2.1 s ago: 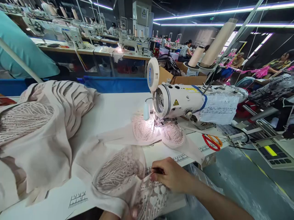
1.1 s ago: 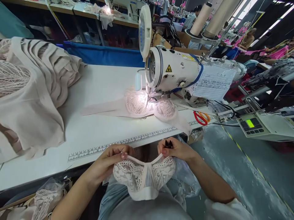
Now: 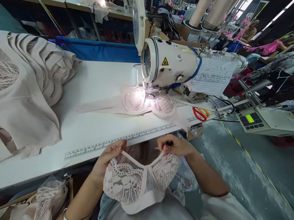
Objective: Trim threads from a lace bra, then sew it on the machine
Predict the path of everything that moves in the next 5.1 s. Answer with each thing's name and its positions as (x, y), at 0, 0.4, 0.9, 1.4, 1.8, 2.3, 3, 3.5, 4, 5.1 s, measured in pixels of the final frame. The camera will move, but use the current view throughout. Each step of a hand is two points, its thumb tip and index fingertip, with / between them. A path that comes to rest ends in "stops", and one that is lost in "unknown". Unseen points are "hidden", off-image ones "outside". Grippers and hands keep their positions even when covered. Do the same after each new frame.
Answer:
pale pink lace bra: (142, 182) (151, 174) (154, 160) (150, 167) (145, 157) (144, 156) (153, 163) (153, 159) (155, 158) (154, 162)
small black thread snips: (170, 144) (173, 157) (172, 165) (180, 161) (180, 152) (177, 144) (164, 154) (172, 145) (172, 143) hidden
left hand: (125, 146)/(119, 156) (138, 138)/(136, 139) (161, 170)/(157, 164) (137, 160)/(137, 161) (125, 151)/(125, 153) (125, 149)/(126, 150) (152, 154)/(152, 163) (151, 152)/(148, 162) (149, 153)/(147, 162) (156, 151)/(155, 159)
right hand: (161, 153)/(164, 155) (163, 168)/(164, 171) (157, 169)/(160, 173) (168, 171)/(172, 169) (168, 149)/(173, 154) (166, 142)/(166, 144) (154, 159)/(157, 151) (160, 149)/(162, 150) (160, 145)/(165, 143) (151, 150)/(153, 147)

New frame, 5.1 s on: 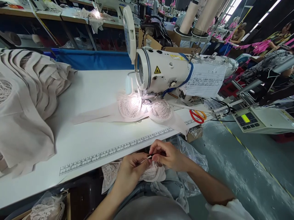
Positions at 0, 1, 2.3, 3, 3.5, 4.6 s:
pale pink lace bra: (153, 171) (162, 196) (152, 156) (152, 156) hidden hidden
small black thread snips: hidden (201, 181) (163, 102) (155, 110) (153, 111) (155, 106)
right hand: (149, 159)/(151, 155) (195, 204)/(187, 192) (156, 103)/(156, 103) (157, 110)/(146, 106) (154, 111)/(151, 111) (152, 110)/(153, 105)

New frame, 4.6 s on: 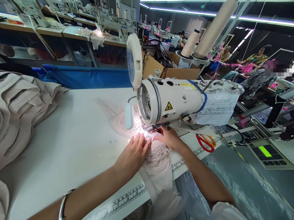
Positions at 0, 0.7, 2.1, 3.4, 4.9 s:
pale pink lace bra: (148, 145) (147, 144) (139, 148) (130, 148) (136, 145)
small black thread snips: (158, 131) (157, 130) (153, 140) (156, 145) (159, 145)
left hand: (142, 151)/(150, 139) (140, 149)/(146, 138) (132, 137)/(142, 134) (138, 141)/(139, 143) (141, 145)/(142, 147)
right hand: (154, 136)/(155, 129) (156, 131)/(154, 128) (159, 138)/(146, 133) (158, 137)/(148, 142) (155, 139)/(150, 145)

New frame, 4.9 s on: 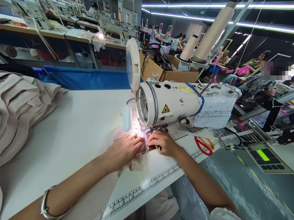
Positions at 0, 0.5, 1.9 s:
left hand: (139, 147)/(140, 150) (138, 145)/(140, 147) (136, 142)/(139, 138)

